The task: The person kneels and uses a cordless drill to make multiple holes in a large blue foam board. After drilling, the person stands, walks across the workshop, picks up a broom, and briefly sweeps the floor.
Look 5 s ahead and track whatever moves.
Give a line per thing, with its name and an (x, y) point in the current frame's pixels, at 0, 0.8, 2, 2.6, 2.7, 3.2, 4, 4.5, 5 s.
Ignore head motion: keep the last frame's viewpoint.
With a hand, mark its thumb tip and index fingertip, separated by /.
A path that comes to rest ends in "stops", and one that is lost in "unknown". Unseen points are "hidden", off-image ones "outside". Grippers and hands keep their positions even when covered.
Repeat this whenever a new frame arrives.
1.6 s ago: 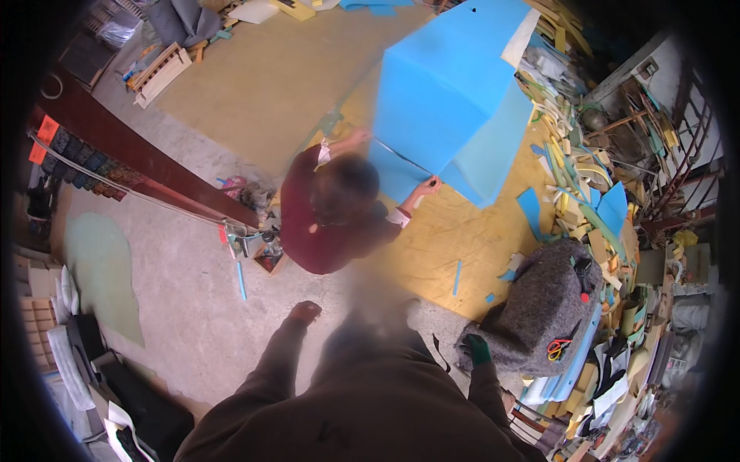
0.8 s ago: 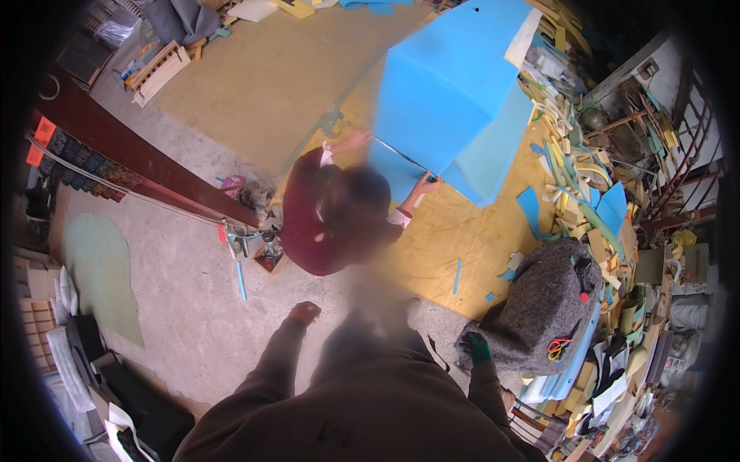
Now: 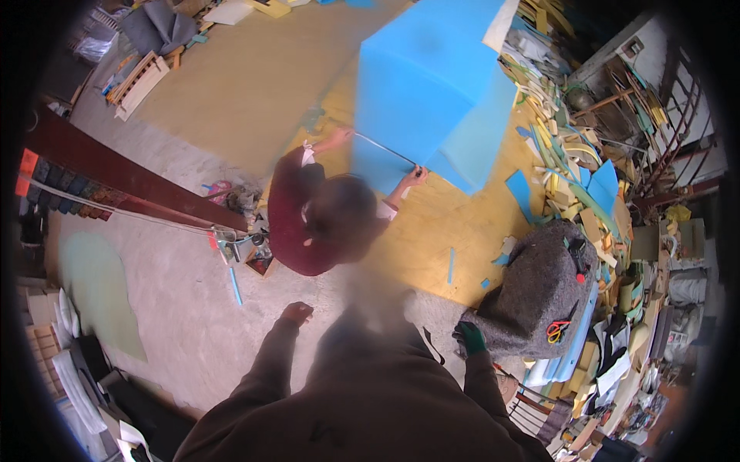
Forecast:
right hand: (461, 326)/(458, 324) (436, 337)/(437, 334) (452, 325)/(450, 324) stops

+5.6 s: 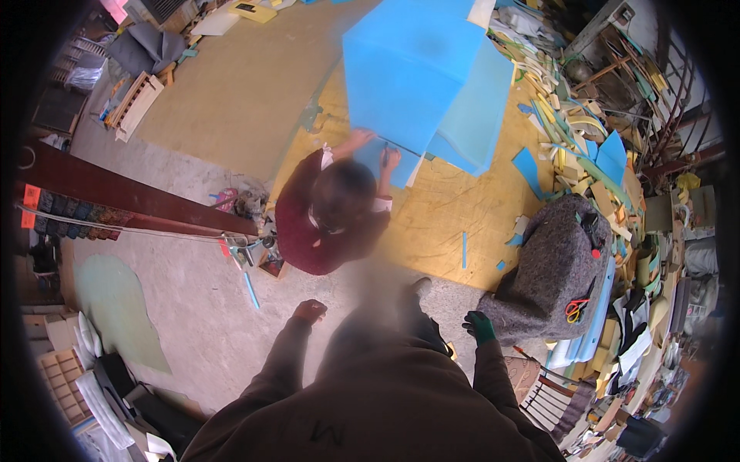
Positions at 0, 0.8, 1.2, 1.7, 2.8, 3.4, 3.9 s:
black and red cordless drill: (592, 232) (592, 232) (592, 232) (592, 232) (592, 232) (587, 236) (610, 243)
left hand: (324, 308)/(323, 310) (324, 308)/(323, 309) (324, 309)/(322, 312) (323, 308)/(317, 314) (392, 385)/(379, 393) (411, 405)/(399, 416) (389, 387)/(384, 400)
right hand: (468, 314)/(466, 312) (468, 312)/(466, 312) (466, 313)/(464, 313) (459, 331)/(456, 331) (575, 253)/(570, 248) (579, 235)/(572, 231) (597, 252)/(593, 246)

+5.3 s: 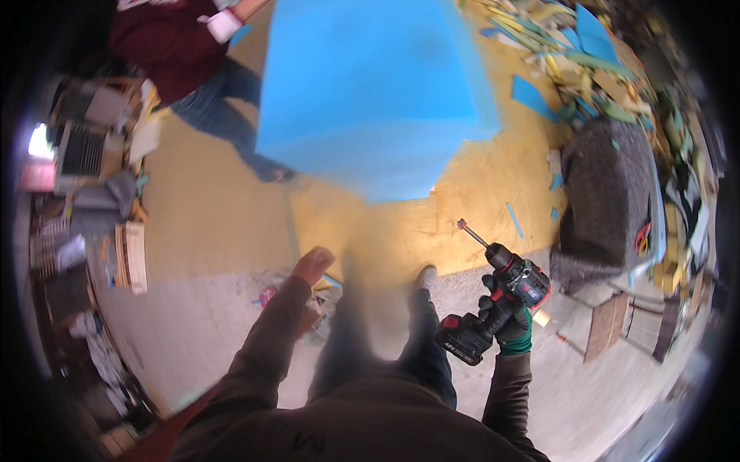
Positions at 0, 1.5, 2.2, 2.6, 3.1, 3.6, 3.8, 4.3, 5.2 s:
black and red cordless drill: (506, 296) (389, 235) (387, 230) (389, 230) (387, 231) (386, 234) (384, 234) (385, 230) (385, 225)
left hand: (331, 259)/(328, 256) (351, 169)/(341, 155) stops
right hand: (503, 295)/(492, 275) (393, 232)/(400, 218) (389, 226)/(392, 216) (387, 224)/(390, 216) (386, 223)/(390, 215) (392, 226)/(396, 218) (388, 226)/(393, 218) (386, 220)/(389, 213) (382, 219)/(385, 210)

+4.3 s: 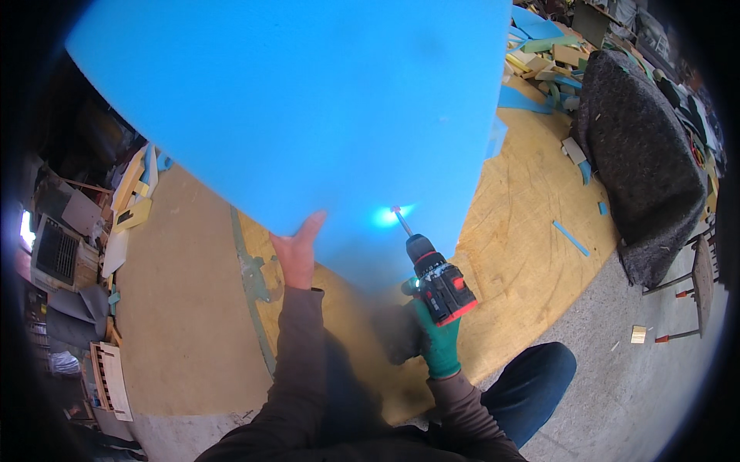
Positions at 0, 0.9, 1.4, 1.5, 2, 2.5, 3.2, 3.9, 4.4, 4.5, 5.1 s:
black and red cordless drill: (432, 298) (428, 292) (431, 293) (430, 292) (426, 294) (413, 293) (437, 286) (445, 282) (442, 284) stops
left hand: (321, 214)/(295, 191) (319, 214)/(292, 192) (320, 216)/(290, 193) (319, 215)/(289, 192) (318, 214)/(285, 190) (320, 212)/(286, 189) (376, 213)/(383, 199) (378, 220)/(380, 200) stops
right hand: (413, 299)/(415, 283) (404, 298)/(407, 280) (406, 298)/(406, 282) (408, 298)/(408, 282) (404, 301)/(405, 284) (404, 304)/(410, 267) (435, 298)/(440, 253) (441, 296)/(450, 237) (436, 292)/(451, 236) (437, 288)/(451, 237) (435, 293)/(445, 243)

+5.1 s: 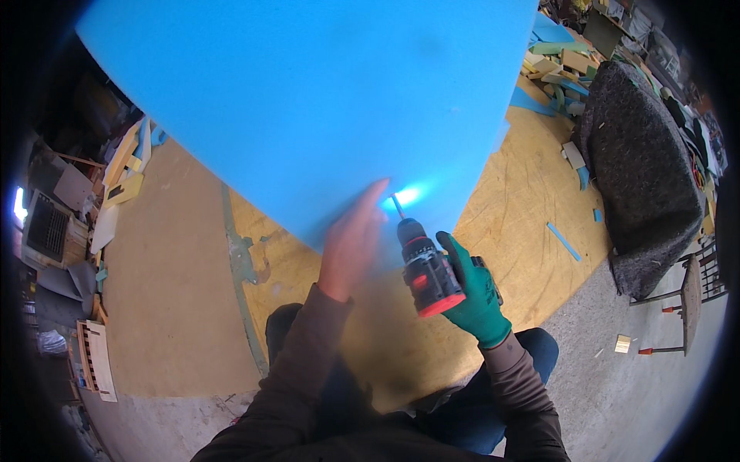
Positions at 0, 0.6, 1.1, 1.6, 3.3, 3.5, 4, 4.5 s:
black and red cordless drill: (435, 278) (462, 299) (462, 279) (459, 273) (454, 286) stops
left hand: (375, 213)/(380, 183) (381, 215)/(376, 183) (385, 203)/(375, 191) (383, 200)/(375, 193) (376, 225)/(378, 224) (378, 220)/(375, 218) (386, 209)/(377, 195) (376, 212)/(380, 205)
right hand: (429, 286)/(443, 236) (439, 312)/(456, 270) (441, 293)/(446, 270) (440, 286)/(448, 258) (431, 294)/(445, 261) (432, 295)/(445, 265) (430, 295)/(442, 269) (428, 295)/(431, 274)

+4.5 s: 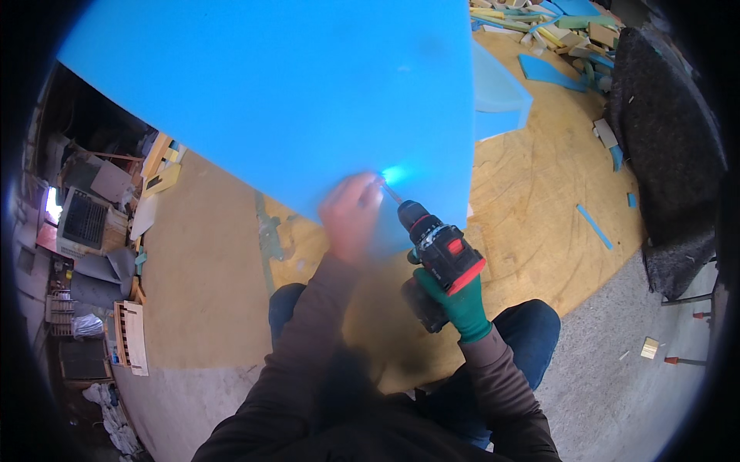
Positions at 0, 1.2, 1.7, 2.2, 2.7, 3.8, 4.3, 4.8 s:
black and red cordless drill: (441, 260) (441, 250) (438, 248) (441, 245) (424, 246) (416, 253) (412, 260) (422, 268)
right hand: (418, 270)/(423, 248) (418, 261)/(431, 229) (418, 258)/(431, 226) (420, 252)/(421, 233) (405, 251)/(410, 228) (388, 266)/(390, 246) (382, 271)/(406, 232) (402, 282)/(406, 254)

